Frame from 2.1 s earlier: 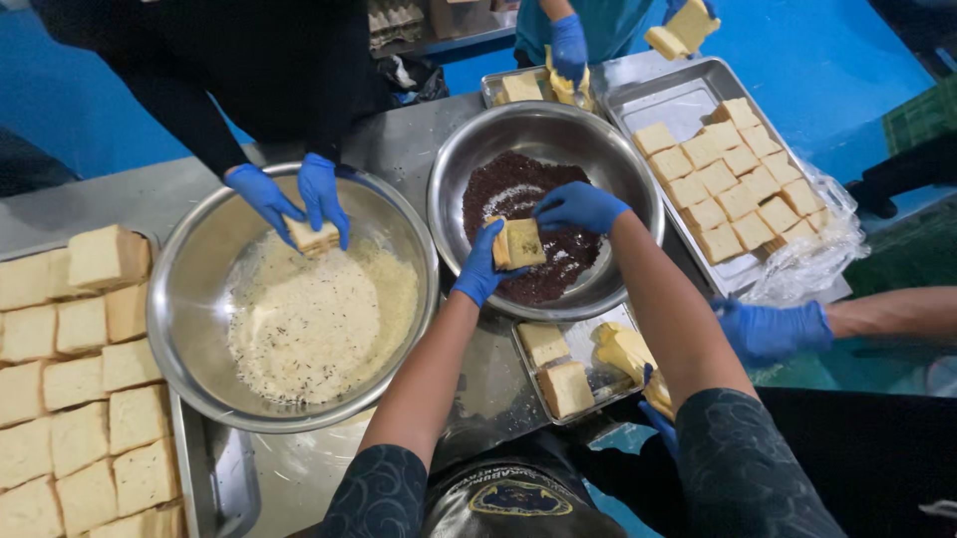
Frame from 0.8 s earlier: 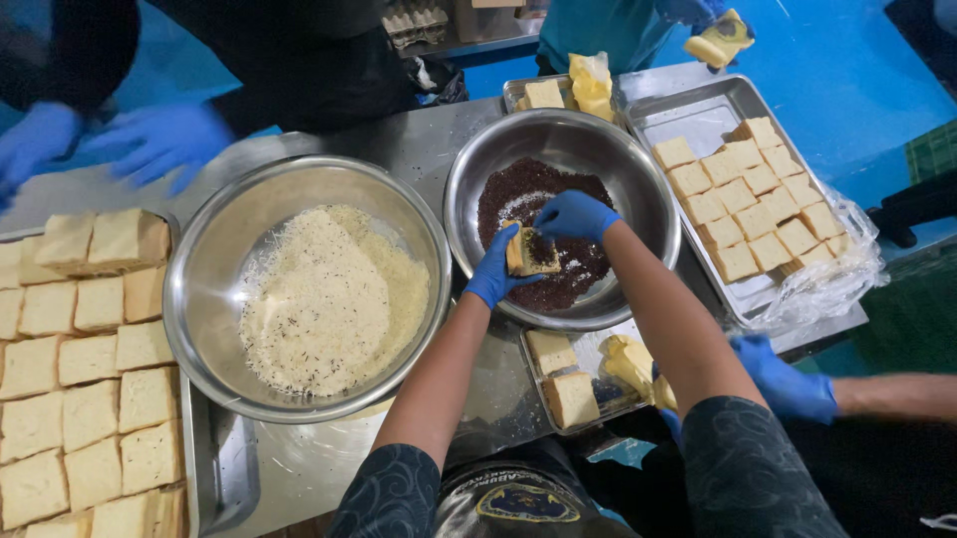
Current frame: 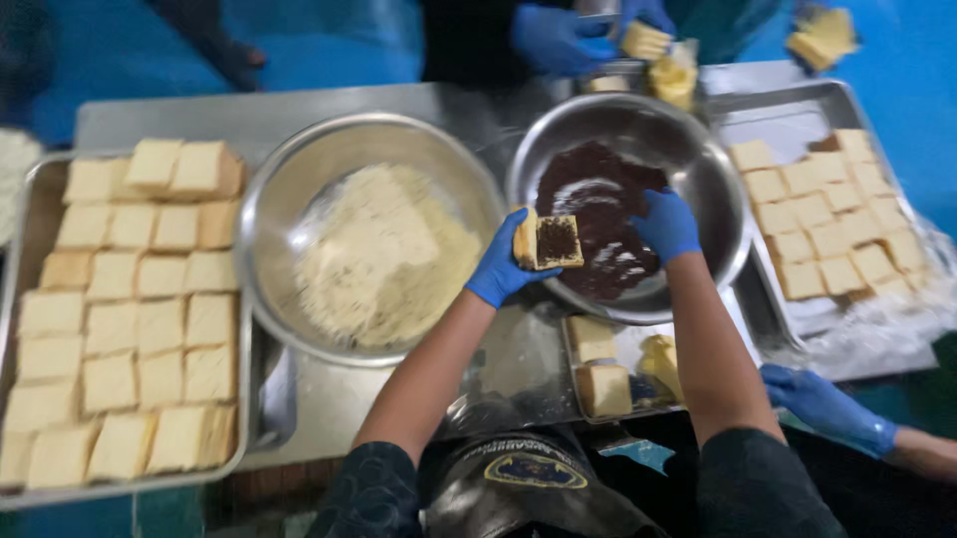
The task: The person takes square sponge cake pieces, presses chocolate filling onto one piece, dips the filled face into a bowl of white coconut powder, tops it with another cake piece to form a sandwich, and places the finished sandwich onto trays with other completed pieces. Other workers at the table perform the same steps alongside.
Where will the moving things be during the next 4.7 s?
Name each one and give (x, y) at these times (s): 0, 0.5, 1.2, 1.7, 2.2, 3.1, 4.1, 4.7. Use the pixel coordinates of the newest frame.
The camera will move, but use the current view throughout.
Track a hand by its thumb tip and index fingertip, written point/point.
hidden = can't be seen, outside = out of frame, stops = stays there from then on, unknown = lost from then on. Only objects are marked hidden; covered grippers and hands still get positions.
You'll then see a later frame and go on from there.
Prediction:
square cake sandwich with chocolate filling: (549, 241) (370, 239) (373, 263) (405, 253) (403, 256) (403, 260) (327, 273) outside
left hand: (518, 211)/(545, 217) (333, 225)/(358, 213) (339, 247)/(362, 237) (370, 231)/(396, 227) (374, 231)/(401, 229) (366, 238)/(397, 234) (307, 256)/(314, 245) outside
right hand: (620, 223)/(627, 201) (440, 274)/(430, 243) (438, 247)/(435, 233) (413, 234)/(409, 225) (411, 249)/(404, 238) (401, 239)/(392, 233) (354, 259)/(342, 258) (256, 297)/(249, 299)

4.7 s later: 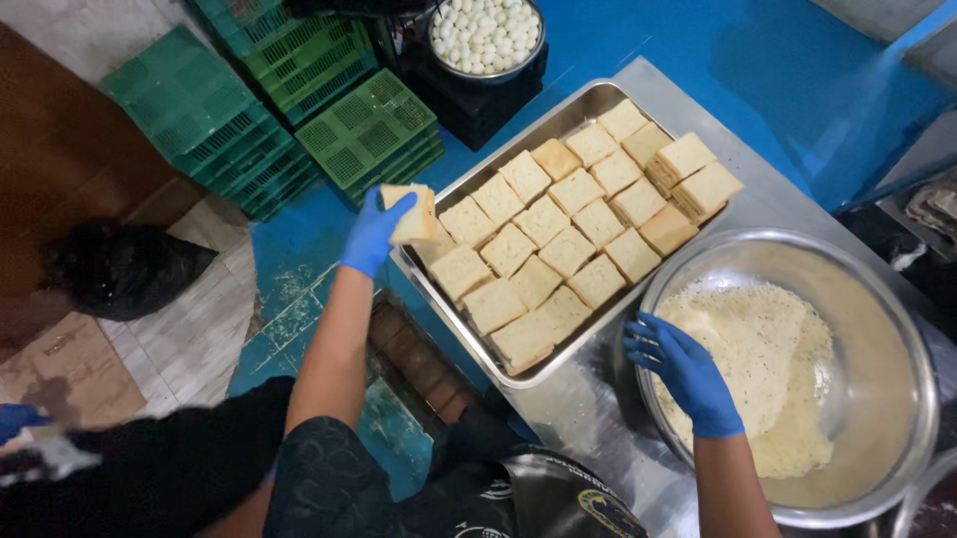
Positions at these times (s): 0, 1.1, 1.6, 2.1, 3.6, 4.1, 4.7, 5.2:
left hand: (414, 196)/(401, 185) (563, 265)/(564, 250) outside outside (851, 509)/(865, 527) outside outside outside
right hand: (663, 331)/(640, 316) outside outside outside outside outside outside outside

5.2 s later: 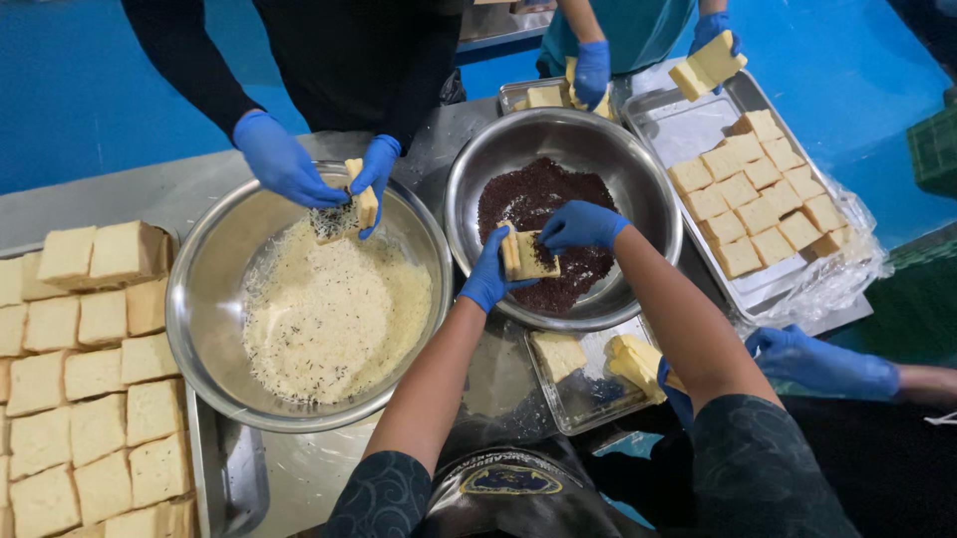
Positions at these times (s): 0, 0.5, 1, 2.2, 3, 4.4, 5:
square cake sandwich with chocolate filling: (529, 254) (529, 252) (507, 257) (416, 259) (306, 303) (332, 310) (299, 328)
left hand: (506, 222)/(528, 231) (506, 223)/(525, 231) (479, 228)/(508, 232) (375, 237)/(413, 231) (263, 293)/(304, 279) (293, 292)/(334, 283) (313, 340)/(278, 299)
right hand: (547, 240)/(541, 237) (536, 238)/(531, 234) (560, 229)/(548, 224) (489, 256)/(486, 236) (368, 325)/(372, 304) (361, 288)/(353, 282) (373, 277)/(351, 247)

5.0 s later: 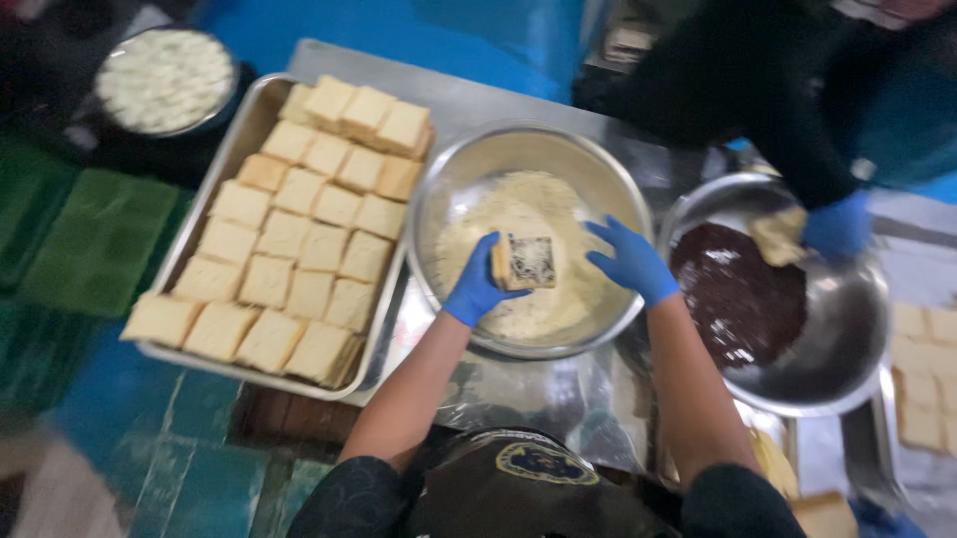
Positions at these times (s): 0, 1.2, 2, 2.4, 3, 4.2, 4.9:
square cake sandwich with chocolate filling: (523, 262) (349, 301) (342, 305) stops
square cake sandwich with chocolate filling: hidden hidden (681, 456) (684, 409) (660, 399) (659, 305) (708, 309)
left hand: (523, 277)/(504, 228) (240, 273)/(242, 253) (585, 347)/(597, 343) (665, 381)/(663, 393) (655, 396)/(656, 379) (644, 296)/(658, 289) (715, 297)/(707, 289)
right hand: (587, 253)/(585, 219) (360, 298)/(371, 278) (660, 444)/(698, 447) (662, 416)/(719, 405) (629, 441)/(678, 415) (685, 367)/(680, 354) (761, 305)/(750, 299)

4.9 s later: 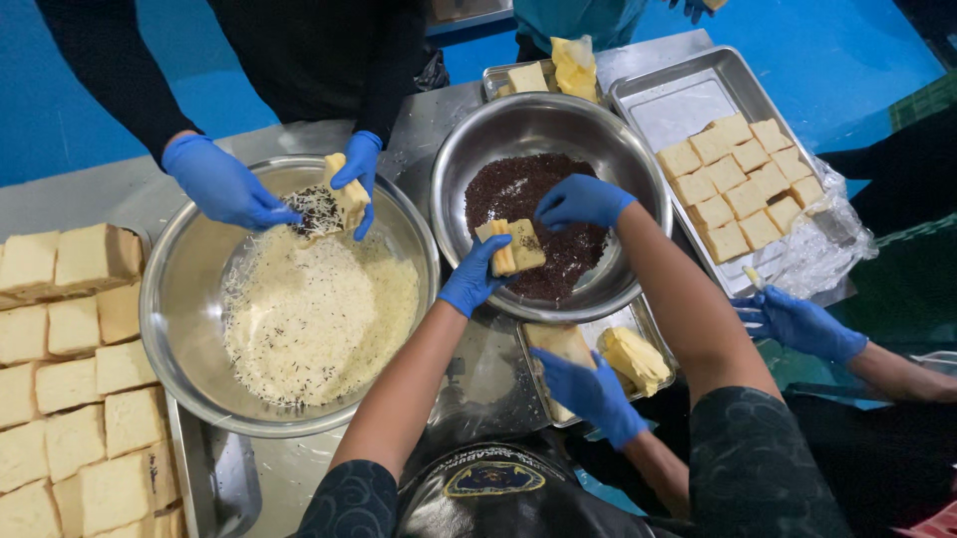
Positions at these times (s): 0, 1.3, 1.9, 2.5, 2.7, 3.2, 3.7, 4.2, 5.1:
square cake sandwich with chocolate filling: (511, 247) (511, 248) (367, 286) (173, 384) (166, 393) (205, 385) (215, 384) (197, 393) (196, 401)
left hand: (506, 236)/(505, 227) (501, 230)/(513, 227) (370, 275)/(387, 260) (241, 348)/(261, 321) (243, 352)/(263, 327) (274, 334)/(289, 321) (286, 322)/(306, 310) (281, 326)/(302, 312) (290, 326)/(304, 313)
right hand: (544, 221)/(536, 219) (520, 233)/(514, 230) (467, 259)/(463, 241) (333, 337)/(326, 304) (336, 329)/(329, 309) (318, 296)/(314, 288) (304, 315)/(292, 308) (313, 309)/(303, 306) (336, 299)/(326, 312)

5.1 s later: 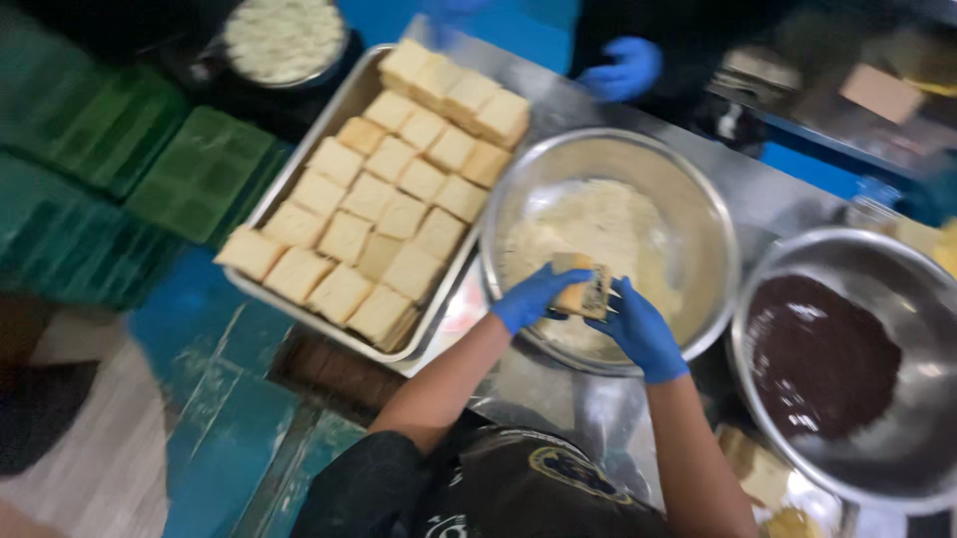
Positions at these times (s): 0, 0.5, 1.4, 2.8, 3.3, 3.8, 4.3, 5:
square cake sandwich with chocolate filling: (580, 287) (463, 228) (365, 224) (547, 289) stops
square cake sandwich with chocolate filling: (755, 468) (755, 468) (755, 468) (740, 458) (719, 392) (712, 347) (738, 362) (758, 374)
left hand: (583, 274)/(582, 270) (498, 231)/(485, 203) (386, 246)/(372, 224) (745, 484)/(742, 456) (713, 380)/(727, 364) (708, 344)/(725, 318) (737, 362)/(750, 349) (776, 370)/(762, 363)
right hand: (625, 283)/(599, 283) (509, 247)/(510, 227) (542, 249)/(539, 231) (710, 488)/(800, 489) (768, 443)/(786, 425) (750, 383)/(765, 356) (758, 434)/(750, 424) (833, 386)/(821, 376)

